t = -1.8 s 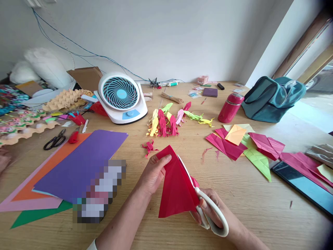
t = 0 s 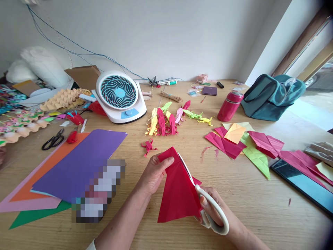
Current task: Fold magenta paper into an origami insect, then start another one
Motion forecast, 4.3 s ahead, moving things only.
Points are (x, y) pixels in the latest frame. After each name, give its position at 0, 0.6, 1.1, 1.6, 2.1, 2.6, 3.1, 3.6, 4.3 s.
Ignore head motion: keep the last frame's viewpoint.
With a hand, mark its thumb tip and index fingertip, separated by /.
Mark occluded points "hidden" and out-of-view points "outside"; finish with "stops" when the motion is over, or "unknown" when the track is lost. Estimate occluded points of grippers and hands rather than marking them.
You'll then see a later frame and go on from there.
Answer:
magenta folded paper triangle: (178, 189) (178, 189) (178, 191) (179, 193) (179, 195) stops
left hand: (174, 158)/(175, 156) (175, 159)/(175, 157) (177, 159)/(177, 160) (179, 161)/(178, 162) (180, 163)/(180, 165) (180, 163)/(179, 166) (180, 164)/(180, 167) (182, 165)/(183, 167) (183, 165)/(185, 167)
right hand: (200, 199)/(201, 218) (199, 199)/(200, 217) (200, 197)/(199, 213) (200, 197)/(201, 213) (200, 197)/(202, 212) (199, 197)/(203, 210) (199, 196)/(200, 212) stops

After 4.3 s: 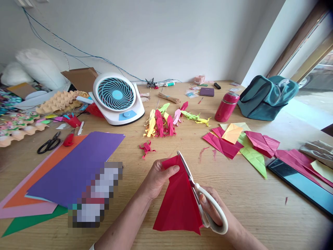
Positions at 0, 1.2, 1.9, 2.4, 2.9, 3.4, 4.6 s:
magenta folded paper triangle: (178, 198) (174, 178) (184, 180) (185, 184) (184, 185) (190, 185) (185, 176)
white-handled scissors: (203, 195) (208, 164) (214, 165) stops
left hand: (181, 166)/(182, 168) (170, 154)/(168, 157) (182, 155)/(180, 161) (189, 162)/(183, 153) (190, 167)/(184, 154) (197, 178)/(191, 161) (187, 164)/(183, 159)
right hand: (198, 195)/(199, 213) (207, 174)/(212, 177) (204, 174)/(201, 165) (196, 180)/(195, 186) (196, 183)/(194, 187) (201, 172)/(206, 180) (223, 153)/(219, 146)

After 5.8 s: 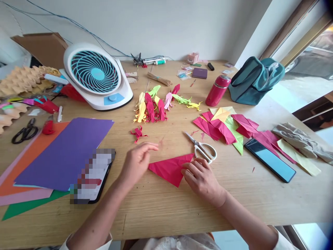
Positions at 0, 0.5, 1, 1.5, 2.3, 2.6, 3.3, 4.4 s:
magenta folded paper triangle: (171, 169) (167, 172) (168, 175) (169, 174) (173, 172) (175, 171) (174, 171) hidden
left hand: (151, 151)/(161, 151) (183, 194)/(182, 170) (167, 180)/(163, 161) (166, 177)/(156, 159) (176, 181)/(173, 160) (177, 181)/(174, 160) (176, 179)/(175, 161) unknown
right hand: (186, 173)/(182, 175) (182, 190)/(180, 167) (178, 191)/(178, 167) (181, 186)/(187, 165) (174, 192)/(175, 168) (178, 189)/(182, 166) (179, 186)/(184, 165) (205, 155)/(202, 149)

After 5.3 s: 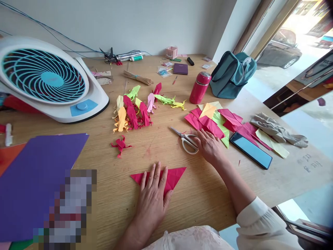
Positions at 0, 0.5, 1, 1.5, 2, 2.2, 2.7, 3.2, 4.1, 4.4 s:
magenta folded paper triangle: (164, 178) (165, 178) (162, 182) (162, 183) (162, 184) (162, 187) (164, 193) (166, 196) stops
left hand: (168, 189)/(166, 169) (173, 194)/(168, 166) (165, 203)/(164, 180) (164, 207)/(165, 184) (169, 214)/(168, 184) (172, 218)/(168, 186) outside/(174, 214) (169, 222)/(169, 194) (161, 211)/(170, 200) (163, 209)/(171, 204)
right hand: (195, 138)/(197, 131) (182, 181)/(173, 172) (182, 180)/(175, 175) (183, 182)/(172, 179) (182, 190)/(173, 182) (181, 204)/(171, 187) (187, 222)/(178, 199) (185, 202)/(177, 194) (179, 205)/(173, 201) (179, 204)/(171, 200)

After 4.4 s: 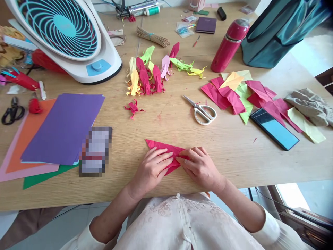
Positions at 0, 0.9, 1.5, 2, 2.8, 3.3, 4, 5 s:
magenta folded paper triangle: (171, 154) (171, 155) (172, 154) (171, 154) (171, 155) (173, 156) (176, 154) (168, 136)
left hand: (168, 163)/(176, 161) (171, 154)/(172, 157) (167, 152)/(165, 156) (167, 149)/(164, 155) (163, 146)/(162, 148) (167, 147)/(173, 143) (177, 149)/(180, 153) (186, 134)/(192, 133)
right hand: (183, 162)/(176, 159) (195, 154)/(193, 156) (199, 152)/(198, 155) (199, 152)/(198, 154) (195, 151)/(197, 152) (194, 153)/(193, 152) (197, 146)/(195, 142) (187, 134)/(189, 133)

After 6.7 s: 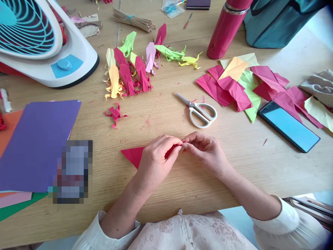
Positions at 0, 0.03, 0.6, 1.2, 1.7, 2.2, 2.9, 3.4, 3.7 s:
magenta folded paper triangle: (153, 155) (154, 155) (153, 155) (153, 155) (153, 155) (156, 153) (160, 159) (163, 165) (164, 166)
left hand: (179, 147)/(183, 147) (178, 146)/(183, 147) (179, 147)/(186, 146) (178, 147)/(182, 148) (178, 147)/(182, 147) (173, 149)/(175, 151) (175, 149)/(176, 150) stops

